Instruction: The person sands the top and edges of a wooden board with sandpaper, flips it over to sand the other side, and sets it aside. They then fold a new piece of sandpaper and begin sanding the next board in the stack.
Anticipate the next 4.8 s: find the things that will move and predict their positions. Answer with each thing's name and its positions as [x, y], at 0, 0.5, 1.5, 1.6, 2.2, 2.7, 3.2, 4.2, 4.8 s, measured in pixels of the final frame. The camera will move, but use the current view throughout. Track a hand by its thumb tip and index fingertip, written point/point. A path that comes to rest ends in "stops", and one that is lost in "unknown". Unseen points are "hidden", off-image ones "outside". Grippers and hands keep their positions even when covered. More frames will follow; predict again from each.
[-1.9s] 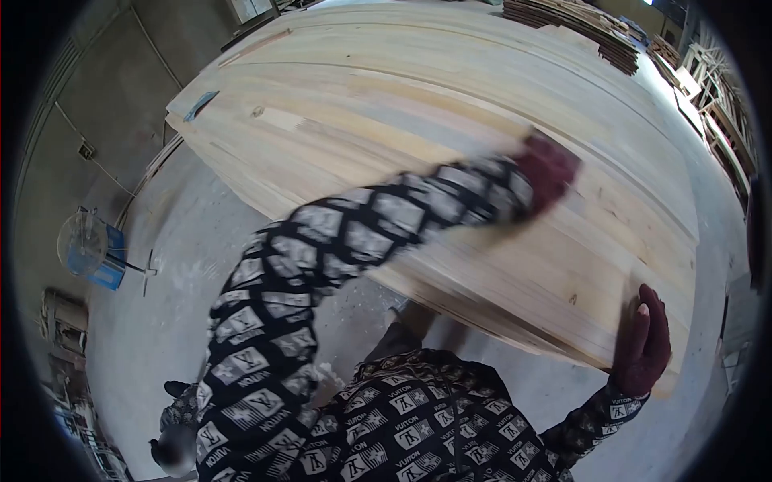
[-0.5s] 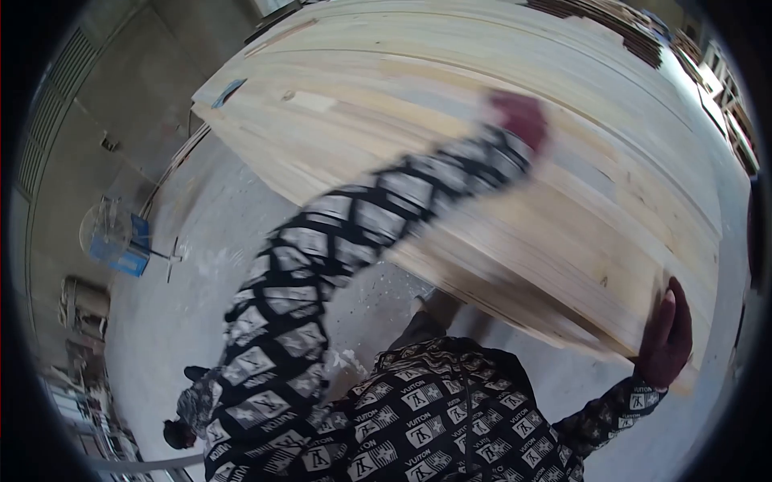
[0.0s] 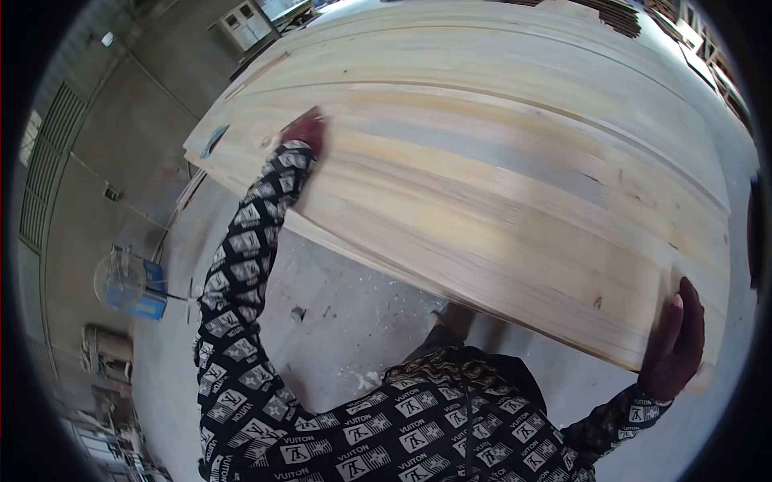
folded maroon sandpaper: [306, 122] [579, 178] [421, 137] [345, 116] [543, 171] [479, 96] [363, 105] [400, 102] [263, 164]
left hand: [324, 118]/[321, 112] [575, 217]/[586, 198] [431, 166]/[439, 137] [360, 125]/[360, 112] [542, 229]/[563, 195] [494, 101]/[494, 96] [382, 110]/[383, 96] [423, 113]/[424, 99] [274, 161]/[273, 152]
right hand: [683, 302]/[687, 284] [682, 307]/[686, 290] [684, 309]/[691, 290] [687, 309]/[693, 290] [682, 312]/[685, 292] [685, 307]/[688, 287] [695, 303]/[697, 286] [674, 302]/[677, 282] [664, 296]/[669, 276]

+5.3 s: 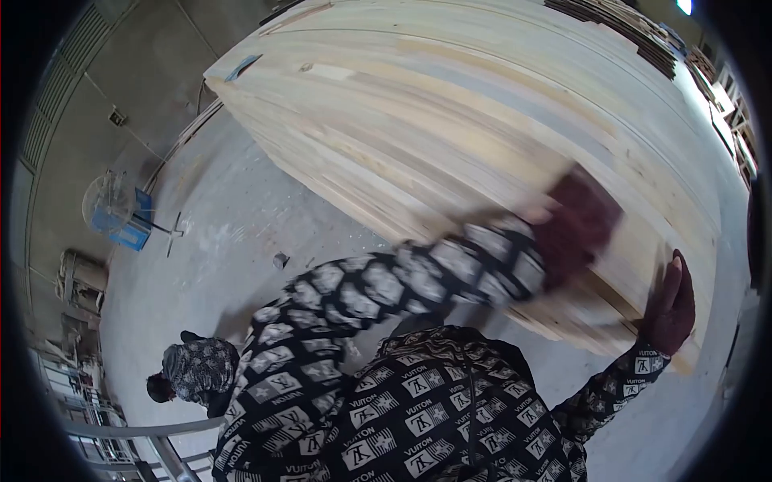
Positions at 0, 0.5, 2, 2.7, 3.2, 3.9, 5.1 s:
folded maroon sandpaper: [584, 204] [471, 109] [708, 309] [691, 239] [600, 156] [605, 233] [705, 334]
left hand: [581, 216]/[583, 191] [491, 129]/[493, 120] [465, 77]/[457, 72] [420, 81]/[409, 81] [424, 86]/[395, 72] [416, 83]/[386, 71] [406, 77]/[391, 71]
right hand: [679, 263]/[679, 255] [676, 266]/[677, 255] [700, 307]/[703, 297] [682, 245]/[686, 230] [597, 175]/[588, 153] [583, 253]/[598, 232] [703, 338]/[705, 334]

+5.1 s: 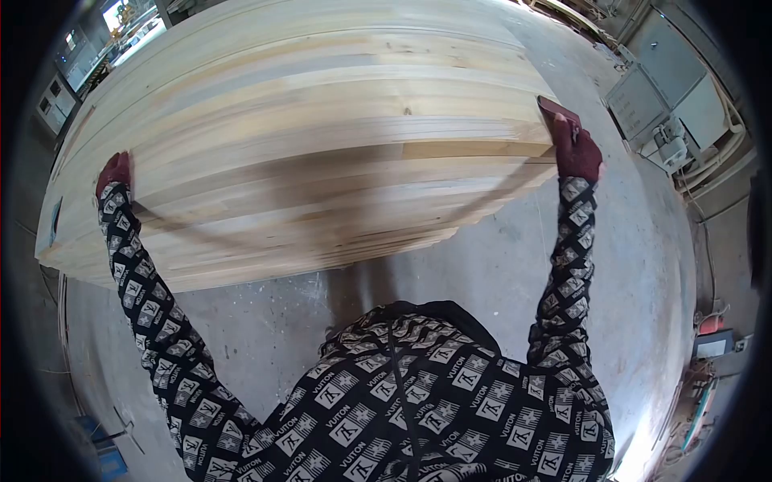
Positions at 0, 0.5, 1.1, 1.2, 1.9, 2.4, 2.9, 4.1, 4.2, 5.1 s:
folded maroon sandpaper: [558, 113] [380, 112] [324, 125] [335, 122] [451, 79] [447, 79] [452, 117] [442, 141] [458, 143] [382, 100]
left hand: [124, 152]/[118, 155] [124, 154]/[118, 154] [123, 155]/[119, 155] [122, 155]/[117, 154] [189, 101]/[202, 83] [388, 52]/[409, 62] [409, 114]/[421, 107] [401, 108]/[405, 99] [406, 116]/[410, 100] unknown
right hand: [558, 116]/[561, 114] [382, 149]/[375, 124] [301, 162]/[307, 139] [326, 158]/[329, 137] [506, 91]/[486, 65] [467, 104]/[510, 45] [486, 115]/[492, 68] [468, 164]/[464, 139] [474, 161]/[467, 141] [379, 112]/[370, 100]

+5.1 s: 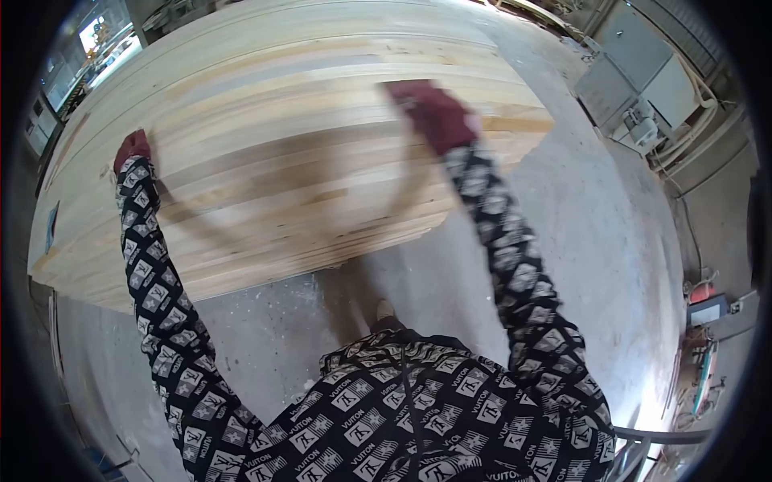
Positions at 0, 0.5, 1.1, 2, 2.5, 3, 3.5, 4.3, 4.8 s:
folded maroon sandpaper: [411, 96] [340, 97] [497, 85] [380, 72] [518, 76] [335, 58] [407, 30] [416, 77] [532, 98]
right hand: [409, 106]/[401, 97] [332, 126]/[334, 107] [494, 89]/[500, 92] [378, 84]/[369, 75] [508, 78]/[505, 74] [333, 70]/[322, 63] [386, 34]/[380, 26] [418, 98]/[418, 101] [527, 98]/[538, 101]

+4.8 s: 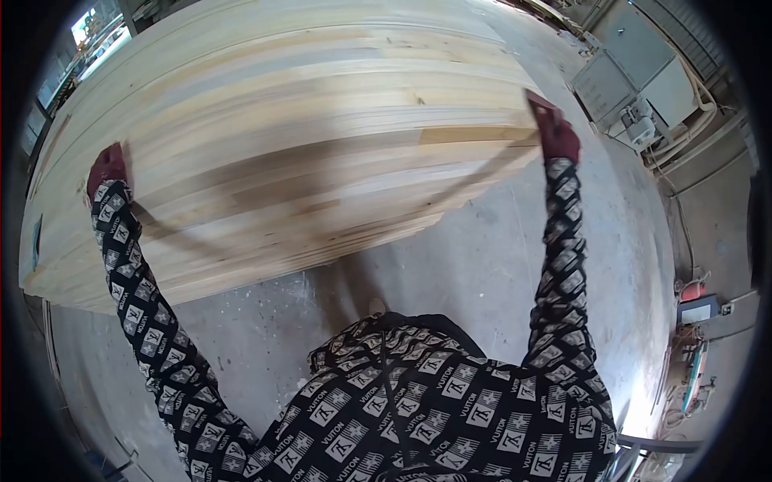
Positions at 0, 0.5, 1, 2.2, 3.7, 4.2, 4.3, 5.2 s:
folded maroon sandpaper: [542, 107] [368, 113] [436, 89] [379, 139] [360, 104] [140, 163] [241, 103] [340, 87]
left hand: [115, 142]/[112, 147] [119, 143]/[115, 147] [119, 134]/[112, 135] [411, 179]/[413, 148] [379, 109]/[381, 93] [158, 145]/[152, 137] [264, 103]/[252, 102] [352, 106]/[343, 87]
right hand: [538, 108]/[548, 110] [367, 134]/[365, 123] [421, 99]/[429, 94] [428, 80]/[425, 71] stops

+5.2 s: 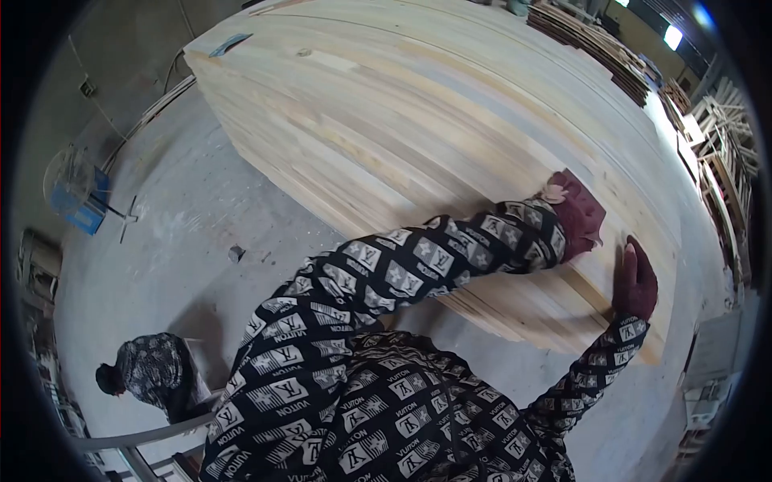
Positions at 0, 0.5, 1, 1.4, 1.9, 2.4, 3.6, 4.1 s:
folded maroon sandpaper: [578, 201] [412, 61] [487, 77] [563, 116] [358, 65] [541, 191] [351, 93] [464, 141]
left hand: [574, 223]/[579, 203] [436, 77]/[425, 76] [474, 91]/[476, 82] [574, 151]/[574, 139] [381, 70]/[383, 63] [555, 214]/[554, 209] [378, 97]/[376, 89] [486, 166]/[494, 144]

